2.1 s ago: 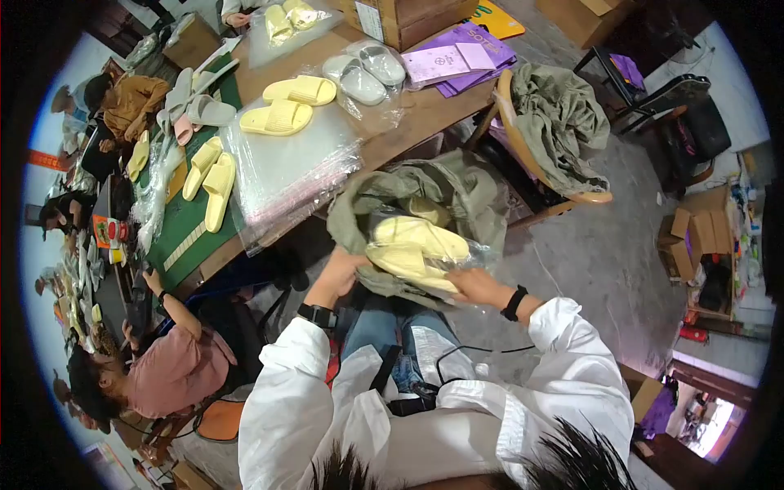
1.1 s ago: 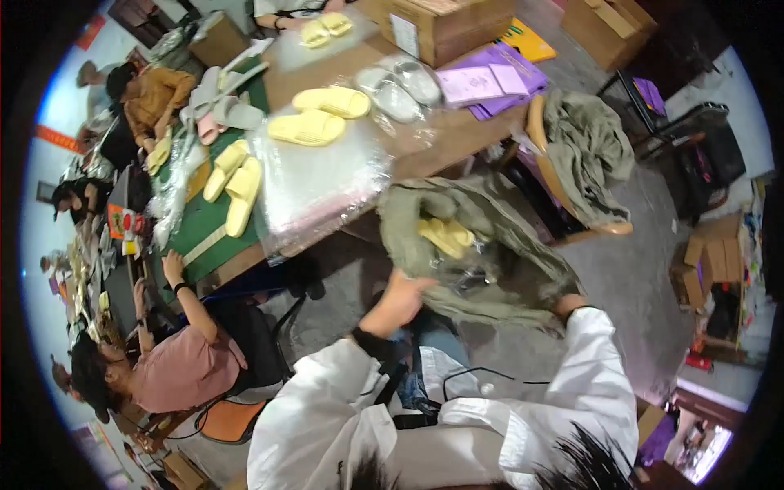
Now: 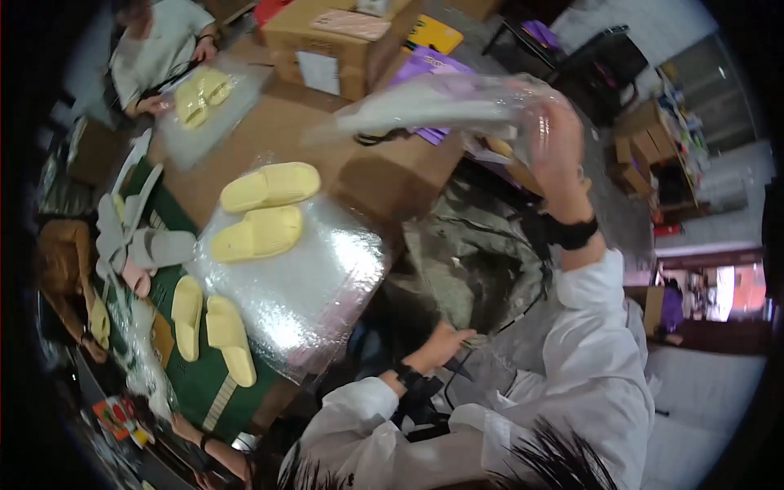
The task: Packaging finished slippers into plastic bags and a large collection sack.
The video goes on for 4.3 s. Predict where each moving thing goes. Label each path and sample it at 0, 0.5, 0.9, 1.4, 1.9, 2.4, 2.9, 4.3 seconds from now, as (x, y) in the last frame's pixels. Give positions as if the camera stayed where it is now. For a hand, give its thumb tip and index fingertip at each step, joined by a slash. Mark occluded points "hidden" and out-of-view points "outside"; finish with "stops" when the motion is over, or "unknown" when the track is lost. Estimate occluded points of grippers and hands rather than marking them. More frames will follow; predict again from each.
green woven sack: (472, 263) (521, 278) (499, 278) (546, 256) (527, 261) (543, 253) (521, 228) (512, 198)
bagged pair of grey slippers: (429, 108) (494, 290) (546, 285) (546, 285) hidden hidden hidden hidden
left hand: (474, 330)/(476, 312) (458, 357)/(452, 337) (463, 373)/(445, 350) (510, 389)/(506, 364) (528, 337)/(511, 314) (515, 315)/(499, 305) (461, 160)/(461, 154) (480, 131)/(476, 121)
right hand: (538, 102)/(524, 95) (488, 311)/(486, 304) (518, 265)/(522, 254) (575, 134)/(572, 124) (530, 185)/(527, 175) (557, 177)/(558, 172) (574, 190)/(579, 185) (590, 184)/(590, 187)

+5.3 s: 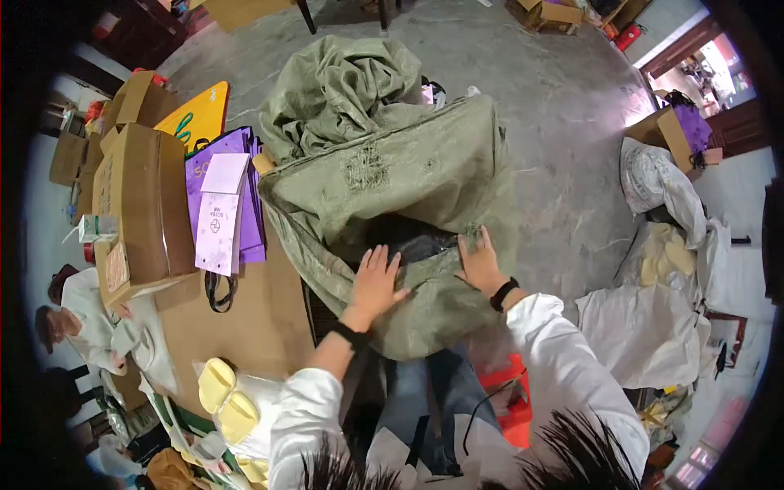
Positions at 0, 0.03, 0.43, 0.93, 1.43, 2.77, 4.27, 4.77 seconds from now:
green woven sack: (398, 227) (397, 229) (410, 255) (407, 286) (393, 291) (314, 369) stops
pair of yellow slippers: (227, 401) (227, 401) (227, 401) (227, 401) (227, 401) (227, 401) (236, 417) (254, 385)
left hand: (403, 287)/(396, 251) (405, 293)/(396, 255) (398, 341)/(401, 339) (401, 358)/(410, 342) (403, 389)/(407, 372) (346, 471)/(333, 464) outside (318, 441)/(309, 433)
right hand: (473, 264)/(468, 241) (474, 268)/(470, 246) (460, 285)/(440, 274) (495, 298)/(496, 293) (476, 313)/(454, 287) (265, 423)/(253, 417) (212, 403)/(224, 406) (239, 378)/(242, 375)

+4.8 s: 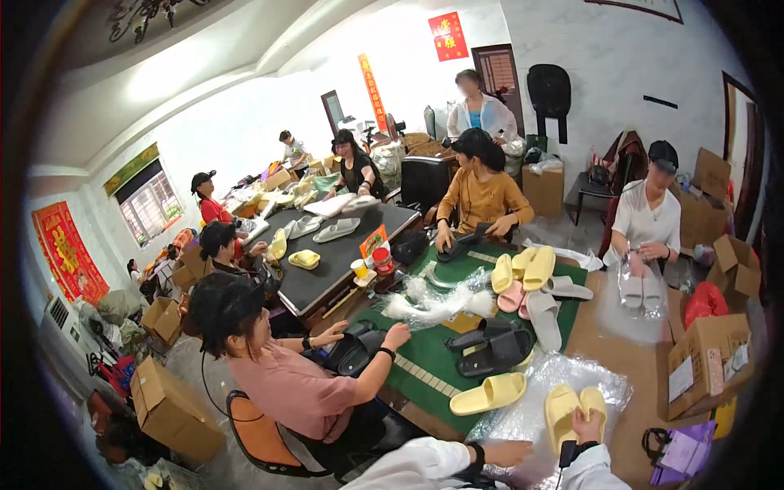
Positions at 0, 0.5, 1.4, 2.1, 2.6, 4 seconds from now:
pair of yellow slippers: (576, 414) (579, 423) (605, 452) (584, 480) (566, 476) (599, 439)
clear plastic bag: hidden hidden hidden (559, 419) (562, 415) (604, 436)
left hand: (523, 460)/(530, 454) (521, 481)/(532, 466) (540, 452)/(548, 442) (533, 435)/(531, 434) (542, 436)/(548, 431) (546, 456)/(566, 428)
right hand: (590, 408)/(586, 406) (578, 423)/(586, 423) (606, 453)/(610, 447) (595, 486)/(598, 476) (569, 471)/(572, 471) (603, 442)/(597, 451)

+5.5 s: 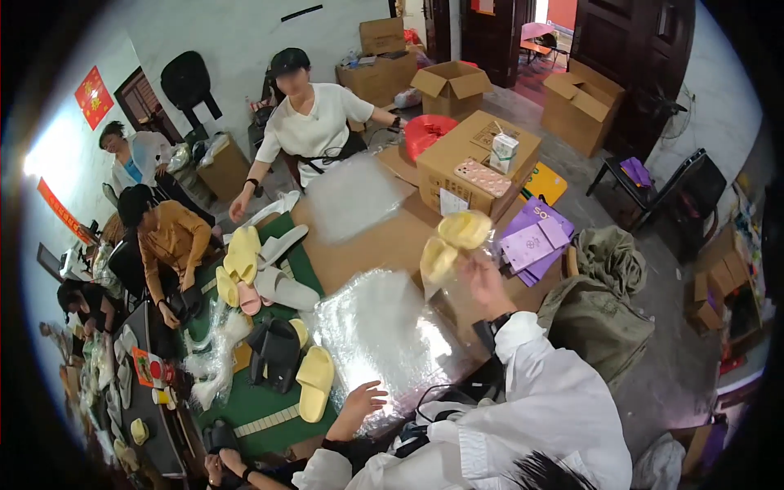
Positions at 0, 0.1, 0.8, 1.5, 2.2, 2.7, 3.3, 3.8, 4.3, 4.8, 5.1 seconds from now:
pair of yellow slippers: (453, 245) (464, 255) (449, 270) stops
clear plastic bag: (456, 260) (462, 265) (457, 281) stops
pair of black slippers: (274, 352) (274, 352) (274, 352) (287, 342) (345, 343) (362, 339) (379, 334) (394, 326) (390, 329) (400, 297) (435, 320)
clear plastic bag: hidden hidden hidden hidden hidden hidden hidden (386, 338) (376, 348) (372, 346) (372, 340)
pair of yellow slippers: (314, 381) (314, 381) (313, 384) (299, 369) stops
left hand: (375, 390)/(380, 382) (369, 397)/(376, 389) (324, 395)/(319, 388) (287, 329)/(276, 321) (414, 345)/(419, 329) (423, 397)/(415, 366) (352, 377)/(344, 363) (392, 385)/(390, 371) (399, 388)/(400, 380) (419, 386)/(417, 367) (415, 377)/(413, 361)
right hand: (477, 262)/(468, 252) (495, 273)/(487, 267) (520, 290)/(521, 293) (365, 363)/(357, 334) (367, 299)/(367, 277) (348, 353)/(341, 344) (378, 349)/(378, 344) (385, 343)/(383, 333) (381, 339)/(384, 319) (408, 310)/(418, 298) (448, 321)/(448, 309)

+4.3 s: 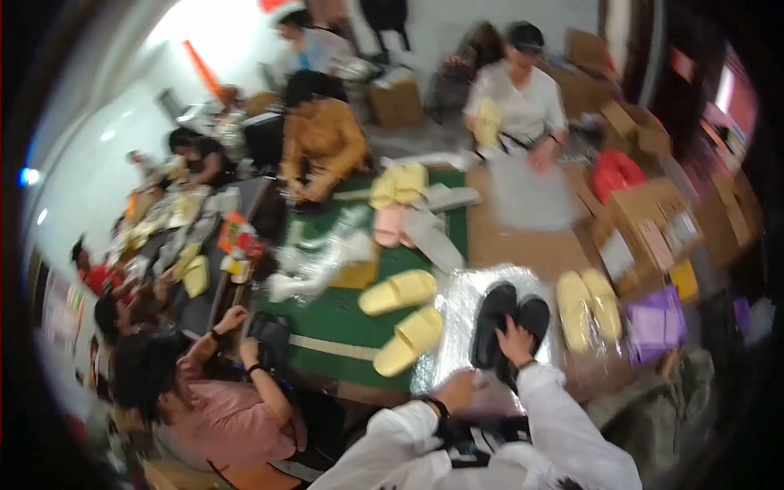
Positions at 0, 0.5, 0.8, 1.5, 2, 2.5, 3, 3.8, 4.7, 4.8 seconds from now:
pair of black slippers: (510, 328) (540, 307) (553, 346) (531, 368) (515, 369) (515, 356) (504, 331) (487, 326) (496, 327) (510, 295)
clear plastic bag: (484, 337) (480, 333) (482, 327) (484, 325) (484, 331) (498, 333) (500, 336) (492, 327) (496, 329) (506, 300)
left hand: (482, 385)/(486, 378) (495, 393)/(506, 376) (496, 382)/(505, 367) (485, 374)/(481, 356) (469, 357)/(479, 328) (479, 378)/(504, 350) (468, 362)/(473, 349) (474, 358)/(464, 332) (490, 371)/(502, 349) (471, 362)/(480, 347)
right hand: (497, 332)/(510, 316) (542, 323)/(552, 316) (563, 353)/(568, 342) (552, 377)/(552, 369) (530, 376)/(528, 367) (513, 371)/(522, 354) (505, 336)/(509, 333) (500, 343)/(502, 332) (536, 327)/(528, 316) (566, 304)/(555, 292)

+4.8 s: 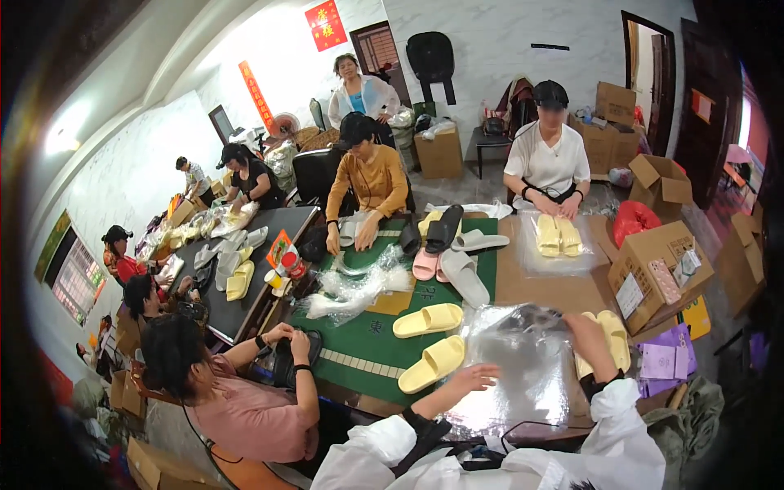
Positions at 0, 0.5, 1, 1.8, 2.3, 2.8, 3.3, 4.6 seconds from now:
pair of black slippers: (527, 323) (602, 332) stops
clear plastic bag: (523, 328) (603, 338) stops
pair of yellow slippers: (430, 343) (432, 341) (433, 345) (451, 331) (465, 324) (519, 352) (520, 354) (520, 448)
left hand: (489, 380)/(498, 369) (435, 374)/(442, 371) (445, 364)/(428, 355) (449, 337)/(448, 326) (471, 326)/(473, 322) (516, 364)/(520, 363) (482, 431)/(499, 420) (490, 404)/(490, 402)
right hand: (575, 332)/(566, 321) (605, 362)/(603, 356) (545, 406)/(546, 388) (510, 429)/(512, 414) (498, 435)/(493, 419) (510, 440)/(508, 434) (508, 372)/(515, 354) (531, 459)/(529, 453)

